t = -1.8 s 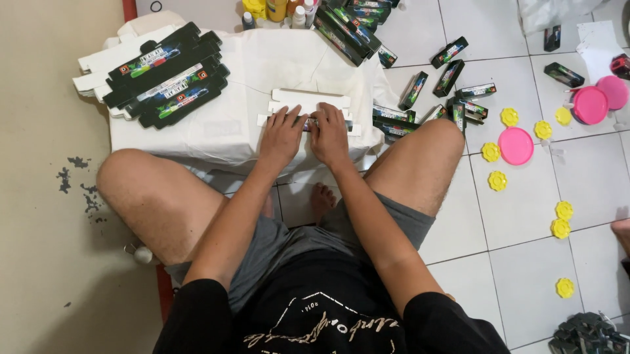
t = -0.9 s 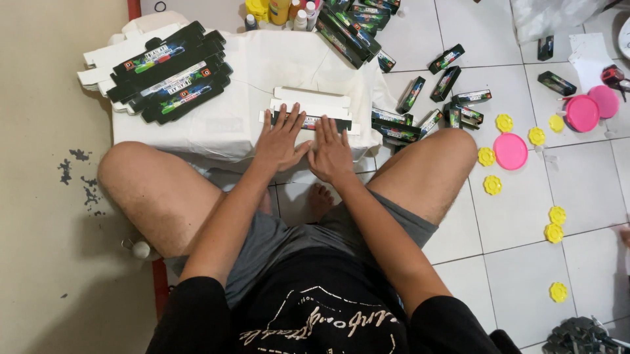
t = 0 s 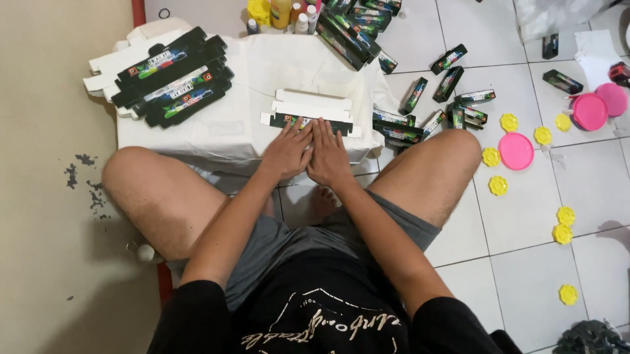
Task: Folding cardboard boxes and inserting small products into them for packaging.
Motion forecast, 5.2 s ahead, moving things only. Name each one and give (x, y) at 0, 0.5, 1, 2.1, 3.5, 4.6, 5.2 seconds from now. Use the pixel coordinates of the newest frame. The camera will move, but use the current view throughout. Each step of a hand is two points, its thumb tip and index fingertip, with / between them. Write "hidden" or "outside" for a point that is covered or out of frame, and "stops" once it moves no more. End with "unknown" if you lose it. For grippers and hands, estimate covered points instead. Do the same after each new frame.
left hand: (312, 150)/(315, 130) (290, 138)/(278, 117) (300, 149)/(302, 124) (285, 135)/(288, 131) (294, 131)/(289, 114) (290, 134)/(302, 123) (299, 131)/(300, 128)
right hand: (311, 155)/(316, 123) (330, 162)/(338, 128) (309, 160)/(308, 123) (316, 139)/(315, 140) (317, 139)/(317, 133) (328, 137)/(309, 124) (312, 138)/(309, 132)

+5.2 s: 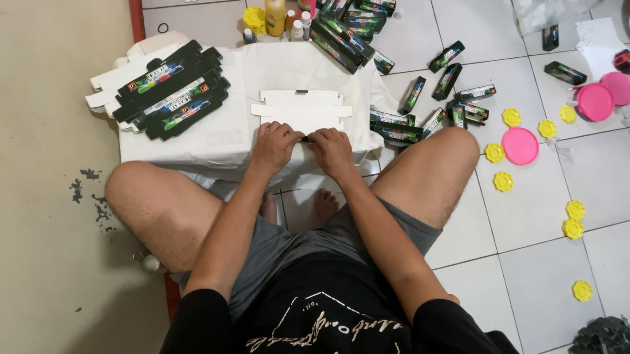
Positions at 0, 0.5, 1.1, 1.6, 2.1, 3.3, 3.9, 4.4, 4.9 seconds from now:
left hand: (299, 138)/(300, 136) (300, 140)/(298, 140) (295, 135)/(285, 129) (299, 140)/(303, 137) (301, 134)/(295, 132) (298, 135)/(294, 135) (298, 123)/(289, 121) (300, 151)/(303, 124) (302, 151)/(288, 122)
right hand: (312, 144)/(309, 139) (319, 137)/(314, 139) (317, 135)/(317, 137) (312, 146)/(314, 140) (314, 135)/(316, 134) (326, 143)/(322, 137) (323, 128)/(325, 121) (305, 151)/(308, 123) (311, 151)/(341, 125)

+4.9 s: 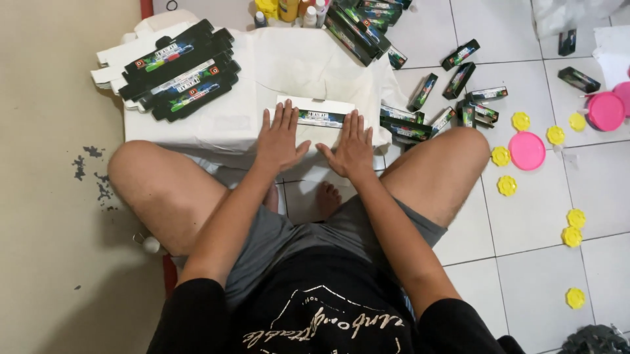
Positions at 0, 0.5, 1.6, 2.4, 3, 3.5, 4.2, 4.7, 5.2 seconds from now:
white cardboard box blank with black printed side: (316, 113) (317, 114) (317, 111) (318, 116) (312, 110) (321, 97) (308, 89) (310, 94) (321, 103)
left hand: (308, 141)/(295, 110) (304, 136)/(299, 109) (296, 124)/(305, 108) (301, 126)/(305, 129) (291, 124)/(295, 127) (324, 144)/(313, 125) (301, 125)/(290, 103) (297, 140)/(297, 114) (306, 144)/(306, 130)
right hand: (317, 142)/(348, 116) (303, 153)/(304, 116) (335, 134)/(343, 106) (326, 144)/(326, 129) (344, 129)/(351, 117) (350, 126)/(353, 121) (345, 138)/(333, 116) (334, 144)/(322, 123) (316, 148)/(314, 138)

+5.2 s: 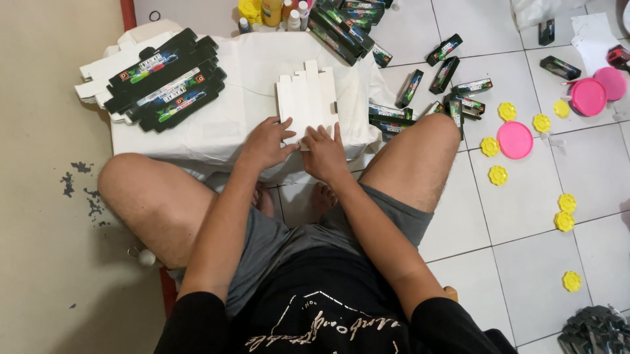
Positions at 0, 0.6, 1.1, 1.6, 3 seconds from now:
right hand: (306, 151)/(303, 142) (302, 140)/(306, 129) (302, 146)/(301, 136) (299, 160)/(296, 129) (317, 151)/(318, 142)

